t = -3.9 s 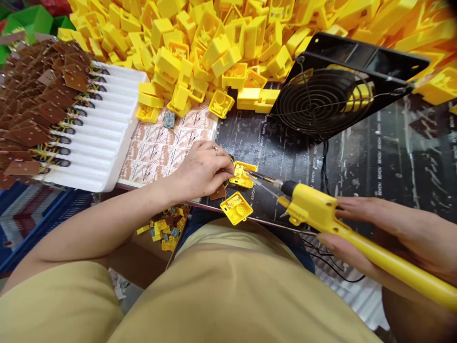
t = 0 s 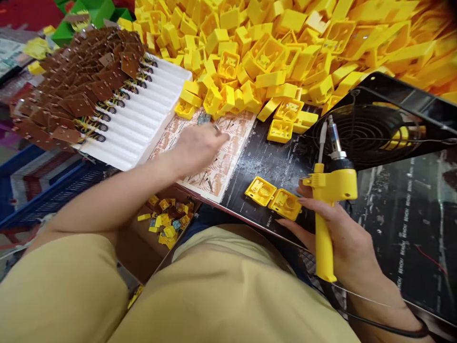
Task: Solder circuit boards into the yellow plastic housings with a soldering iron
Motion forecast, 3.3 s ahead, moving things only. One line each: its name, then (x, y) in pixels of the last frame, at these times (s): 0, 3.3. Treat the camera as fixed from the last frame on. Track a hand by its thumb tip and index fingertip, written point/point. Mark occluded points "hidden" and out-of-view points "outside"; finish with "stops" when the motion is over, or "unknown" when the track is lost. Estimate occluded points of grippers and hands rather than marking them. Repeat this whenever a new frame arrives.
yellow soldering iron: (331, 187) (342, 232)
yellow plastic housing: (261, 191) (273, 193)
yellow plastic housing: (286, 204) (295, 208)
left hand: (224, 147)/(224, 145) (256, 185)/(246, 189)
right hand: (283, 219)/(295, 199) (350, 260)/(374, 236)

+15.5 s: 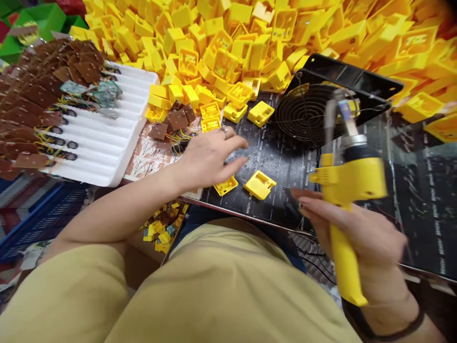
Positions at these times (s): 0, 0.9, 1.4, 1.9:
yellow soldering iron: (348, 182) (295, 167) (276, 161) (251, 161)
yellow plastic housing: (260, 185) (261, 193) (253, 187) (245, 190)
left hand: (245, 165)/(244, 152) (171, 138)/(168, 133) (184, 130)/(181, 132) (195, 136)/(196, 137)
right hand: (288, 208)/(286, 198) (262, 202)/(268, 184) (244, 198)/(249, 181) (234, 197)/(234, 181)

